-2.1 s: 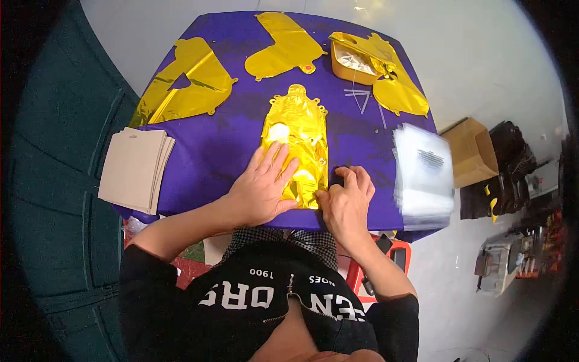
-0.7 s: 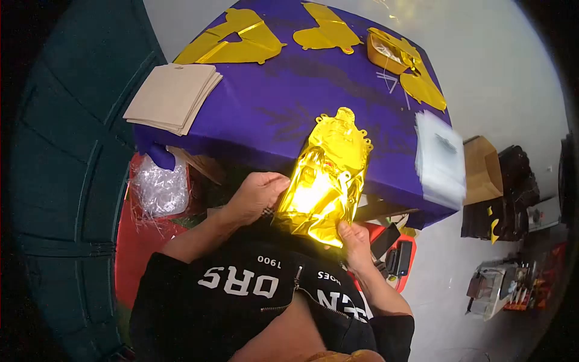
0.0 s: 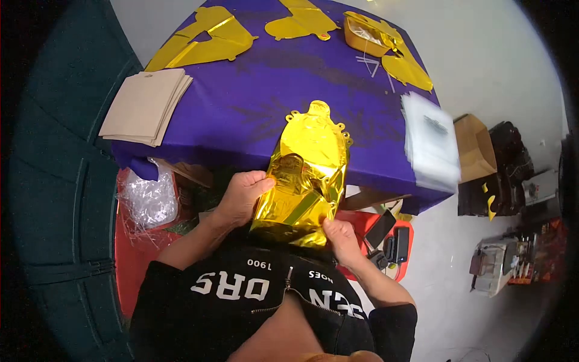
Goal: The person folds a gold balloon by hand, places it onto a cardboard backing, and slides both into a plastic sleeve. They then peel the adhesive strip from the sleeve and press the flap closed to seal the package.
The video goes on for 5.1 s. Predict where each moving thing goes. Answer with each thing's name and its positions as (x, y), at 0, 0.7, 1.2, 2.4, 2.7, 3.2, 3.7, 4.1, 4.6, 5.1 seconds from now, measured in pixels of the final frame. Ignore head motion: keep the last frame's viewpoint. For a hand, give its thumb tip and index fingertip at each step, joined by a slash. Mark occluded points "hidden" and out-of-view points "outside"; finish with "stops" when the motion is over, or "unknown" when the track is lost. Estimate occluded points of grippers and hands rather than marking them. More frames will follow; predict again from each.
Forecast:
gold foil balloon: (303, 181) (299, 186) (299, 190) (297, 218) (297, 213) (304, 160) (304, 141) (304, 127) (316, 130) (317, 136)
left hand: (271, 182)/(279, 186) (268, 188)/(279, 191) (269, 185)/(281, 183) (270, 179)/(277, 185) (271, 172)/(280, 177) (280, 160)/(293, 147) (280, 136)/(296, 125) (280, 138)/(290, 126) (296, 145)/(305, 136) (298, 156)/(309, 144)
right hand: (325, 219)/(313, 229) (328, 194)/(317, 193) (315, 201)/(308, 197) (344, 182)/(318, 183) (327, 177)/(319, 186) (346, 124)/(332, 128) (332, 143)/(325, 138) (352, 135)/(353, 118) (319, 171)/(319, 162) (320, 166)/(317, 148)

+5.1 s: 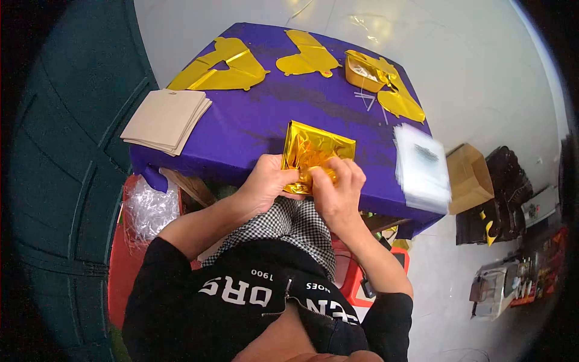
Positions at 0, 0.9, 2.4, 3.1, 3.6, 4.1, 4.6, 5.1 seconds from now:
gold foil balloon: (317, 157) (313, 157) (365, 161) (370, 160) (379, 158) (375, 161) stops
cardboard backing card: (163, 119) (163, 119) (184, 120) (182, 96) (291, 126) (306, 144) stops
left hand: (300, 173)/(310, 165) (307, 163)/(316, 164) (199, 103)/(198, 85) (200, 54)/(193, 58) (337, 101)/(321, 95) (355, 92)/(344, 88) (376, 81)/(373, 81) (376, 80)/(368, 78)
right hand: (318, 182)/(317, 165) (320, 189)/(315, 164) (380, 166)/(377, 159) (384, 165)/(379, 156) (392, 166)/(385, 154) (387, 166)/(381, 156) stops

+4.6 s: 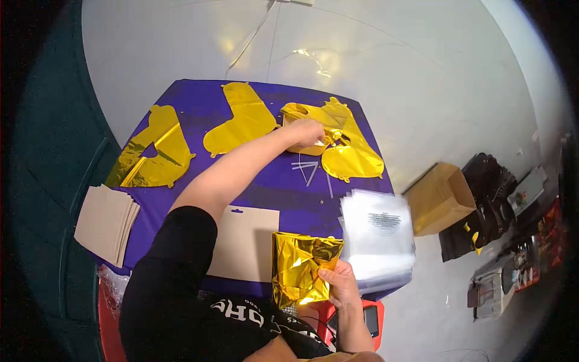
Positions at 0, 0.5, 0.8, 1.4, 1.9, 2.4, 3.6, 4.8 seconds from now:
gold foil balloon: (305, 268) (305, 267) (306, 268) (306, 259) (256, 240) (237, 244) (239, 244) (224, 241)
small white ribbon coil: hidden hidden (316, 122) (239, 234) hidden hidden hidden hidden
left hand: (318, 142)/(316, 141) (320, 136)/(312, 134) (314, 125)/(306, 128) (236, 240)/(229, 236) (183, 240)/(182, 220) (224, 267)/(224, 203) (239, 264)/(228, 217) (213, 226)/(202, 188)
right hand: (320, 272)/(315, 259) (319, 272)/(314, 259) (321, 272)/(314, 259) (321, 267)/(318, 250) (270, 233)/(260, 225) (235, 221)/(233, 220) (260, 252)/(257, 220) (243, 266)/(246, 229)

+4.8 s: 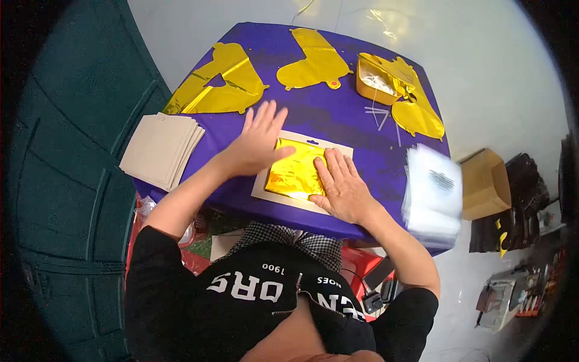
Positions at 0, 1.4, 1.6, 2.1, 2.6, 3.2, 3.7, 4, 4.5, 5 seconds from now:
gold foil balloon: (297, 170) (348, 226) (349, 226) (454, 234) (473, 239) (488, 261) (461, 224) (438, 219) (399, 225) (394, 226)
cardboard backing card: (301, 172) (341, 223) (342, 223) (449, 228) (467, 234) (483, 251) (450, 214) (429, 213) (394, 224) (390, 225)
clear plastic sleeve: (435, 192) (435, 192) (435, 192) (435, 192) (433, 197) (462, 193) (312, 157) (303, 170) (300, 165) (306, 166)
left hand: (290, 151)/(282, 113) (343, 235)/(348, 198) (343, 236)/(348, 199) (399, 173)/(400, 154) (430, 207)/(437, 192) (449, 182)/(456, 170) (308, 196)/(315, 168) (306, 211)/(305, 185) (319, 194)/(305, 180) (318, 192)/(313, 190)
right hand: (312, 197)/(321, 160) (350, 247)/(346, 237) (351, 244)/(352, 232) (451, 254)/(454, 241) (470, 257)/(469, 249) (471, 282)/(478, 266) (454, 250)/(453, 234) (439, 242)/(439, 226) (410, 243)/(419, 223) (406, 244)/(418, 225)

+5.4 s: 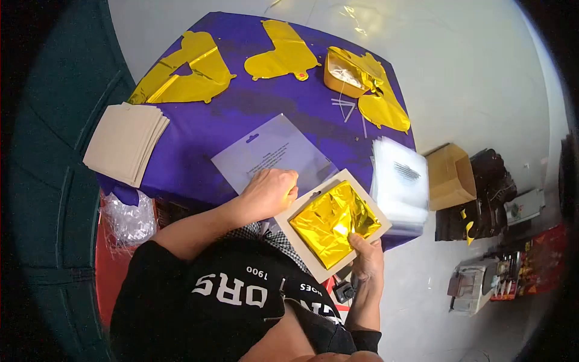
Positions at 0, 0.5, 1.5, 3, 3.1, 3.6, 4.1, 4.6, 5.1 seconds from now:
gold foil balloon: (334, 224) (326, 228) (321, 232) (296, 213) (288, 214) (271, 256) (269, 256) (280, 183) (280, 162)
cardboard backing card: (332, 224) (323, 229) (319, 232) (293, 210) (286, 210) (270, 253) (271, 248) (281, 176) (280, 159)
clear plastic sleeve: (273, 164) (270, 170) (265, 185) (283, 162) (279, 163) (282, 209) (274, 230) (280, 183) (282, 157)
left hand: (294, 189)/(288, 188) (297, 195)/(289, 193) (293, 214)/(291, 208) (254, 188)/(268, 173) (251, 189)/(266, 176) (248, 225)/(261, 214) (242, 251)/(256, 238) (251, 181)/(263, 170) (244, 154)/(230, 155)
right hand: (352, 232)/(355, 219) (344, 237)/(344, 227) (334, 242)/(336, 225) (308, 234)/(310, 215) (312, 240)/(299, 222) (326, 228)/(313, 218) (311, 257)/(299, 249) (324, 205)/(313, 201) (318, 174)/(312, 176)

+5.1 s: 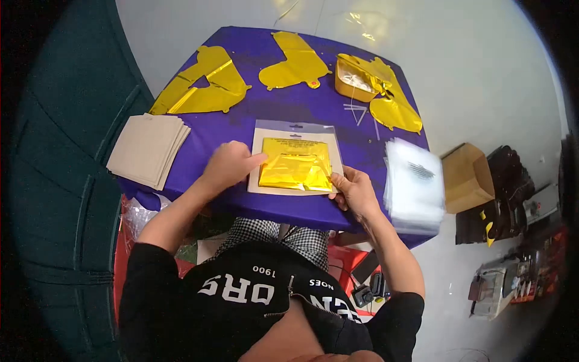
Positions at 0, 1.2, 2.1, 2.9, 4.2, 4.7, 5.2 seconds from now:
gold foil balloon: (296, 165) (287, 175) (291, 248) (296, 215) (297, 191) stops
cardboard backing card: (296, 162) (291, 172) (293, 242) (297, 208) (297, 186) stops
clear plastic sleeve: (296, 157) (293, 168) (296, 232) (298, 205) (297, 184) stops
left hand: (262, 158)/(249, 160) (249, 158)/(247, 152) (254, 215)/(269, 218) (253, 200)/(263, 212) (310, 233)/(316, 203) (312, 225)/(318, 197) (311, 217)/(319, 195)
right hand: (332, 174)/(327, 177) (332, 176)/(333, 191) (346, 229)/(328, 233) (356, 219)/(332, 225) (311, 227)/(299, 238) (308, 228)/(296, 239) (306, 232)/(294, 243)

